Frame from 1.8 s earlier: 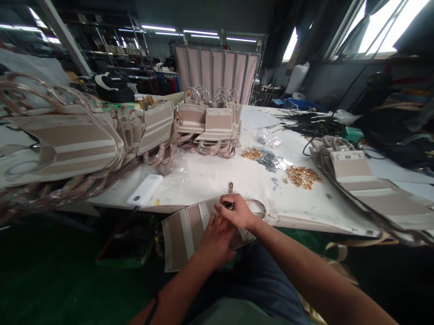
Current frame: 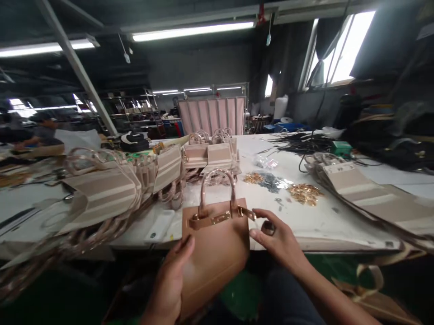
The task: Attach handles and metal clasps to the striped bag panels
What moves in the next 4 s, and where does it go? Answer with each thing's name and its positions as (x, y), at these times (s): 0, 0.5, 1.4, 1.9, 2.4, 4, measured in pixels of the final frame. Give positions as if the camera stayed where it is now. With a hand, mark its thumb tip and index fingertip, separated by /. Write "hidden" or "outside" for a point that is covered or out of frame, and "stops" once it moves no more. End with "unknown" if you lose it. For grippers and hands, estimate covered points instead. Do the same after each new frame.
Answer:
brown bag panel with striped lining and handles: (214, 253) (222, 256) (231, 248) (234, 248) (235, 249) (231, 282)
left hand: (191, 237)/(193, 229) (197, 239)/(199, 228) (203, 225)/(210, 220) (202, 223)/(218, 224) (221, 220)/(223, 217) (223, 241)/(222, 241)
right hand: (250, 230)/(252, 217) (251, 206)/(253, 223) (251, 208)/(260, 222) (254, 210)/(256, 222) (254, 212)/(249, 218) (243, 266)/(229, 261)

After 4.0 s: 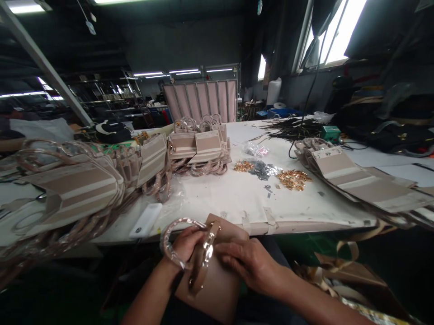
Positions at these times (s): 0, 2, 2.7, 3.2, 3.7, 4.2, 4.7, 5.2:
brown bag panel with striped lining and handles: (216, 275) hidden (211, 277) (211, 279) (225, 242) (223, 246) (226, 244) (229, 229)
tape-wrapped hand tool: hidden hidden hidden (261, 261) (265, 249) (265, 250) (267, 246) (262, 232)

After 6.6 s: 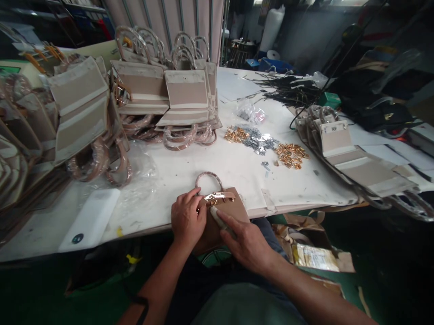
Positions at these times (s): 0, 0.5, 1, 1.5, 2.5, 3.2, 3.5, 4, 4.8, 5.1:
brown bag panel with striped lining and handles: (220, 219) (221, 217) (214, 215) (215, 220) (220, 230) (224, 315) outside hidden (270, 271) (256, 235)
tape-wrapped hand tool: (221, 220) (220, 218) (230, 210) (217, 195) (251, 201) (278, 288) outside hidden (249, 209) (266, 169)
left hand: (203, 203)/(205, 199) (204, 203)/(207, 199) (194, 206)/(200, 193) (194, 205)/(199, 194) (180, 211)/(186, 200) unknown
right hand: (225, 233)/(217, 211) (222, 231)/(215, 209) (233, 220)/(228, 202) (221, 202)/(220, 182) (246, 208)/(239, 201) unknown

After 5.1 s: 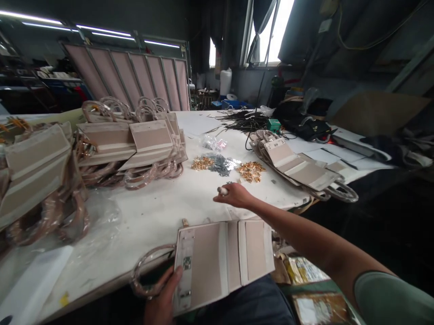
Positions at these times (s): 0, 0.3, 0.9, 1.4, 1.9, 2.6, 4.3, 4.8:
brown bag panel with striped lining and handles: (225, 260) (230, 255) (233, 251) (235, 252) (231, 252) (235, 247) stops
tape-wrapped hand tool: (223, 190) (234, 190) (235, 189) (212, 228) (215, 232) (203, 238) (183, 245) (191, 241)
left hand: (186, 268)/(180, 261) (192, 261)/(187, 258) (191, 257)/(189, 255) (189, 257)/(189, 258) (188, 258)/(189, 259) (188, 257)/(189, 259) (187, 257)/(186, 266) unknown
right hand: (215, 200)/(223, 200) (234, 194)/(234, 193) (232, 195)/(234, 193) (218, 238)/(208, 227) (223, 241)/(218, 230) (205, 216)/(213, 226) (174, 243)/(187, 251) unknown

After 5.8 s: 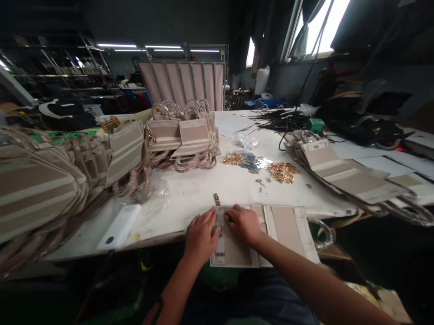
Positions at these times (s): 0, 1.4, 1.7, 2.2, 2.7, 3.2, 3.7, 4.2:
brown bag panel with striped lining and handles: (261, 237) (258, 236) (256, 236) (254, 239) (253, 240) (255, 240) (258, 240) (259, 238)
tape-wrapped hand tool: (229, 218) (266, 187) (258, 199) (241, 228) (238, 231) (241, 233) (243, 233) (245, 234)
small silver backing plate: hidden (259, 181) (262, 187) (220, 209) (218, 211) (218, 212) (218, 212) hidden
left hand: (217, 227)/(220, 212) (215, 225)/(216, 210) (216, 226)/(217, 211) (217, 227)/(217, 210) (217, 227)/(217, 211) (217, 227)/(217, 211) (215, 222)/(215, 208) (217, 211)/(214, 202)
right hand: (228, 217)/(228, 218) (262, 190)/(261, 186) (264, 188)/(263, 187) (221, 210)/(222, 209) stops

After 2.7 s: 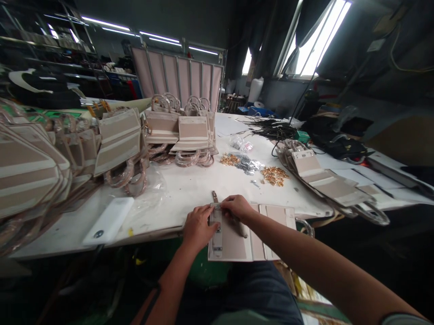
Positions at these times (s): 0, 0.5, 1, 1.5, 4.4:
brown bag panel with striped lining and handles: (251, 235) (252, 235) (255, 234) (255, 233) (214, 212)
left hand: (216, 223)/(216, 207) (216, 222)/(215, 207) (214, 218)/(214, 204) (215, 207)/(212, 198) (220, 228)/(214, 221)

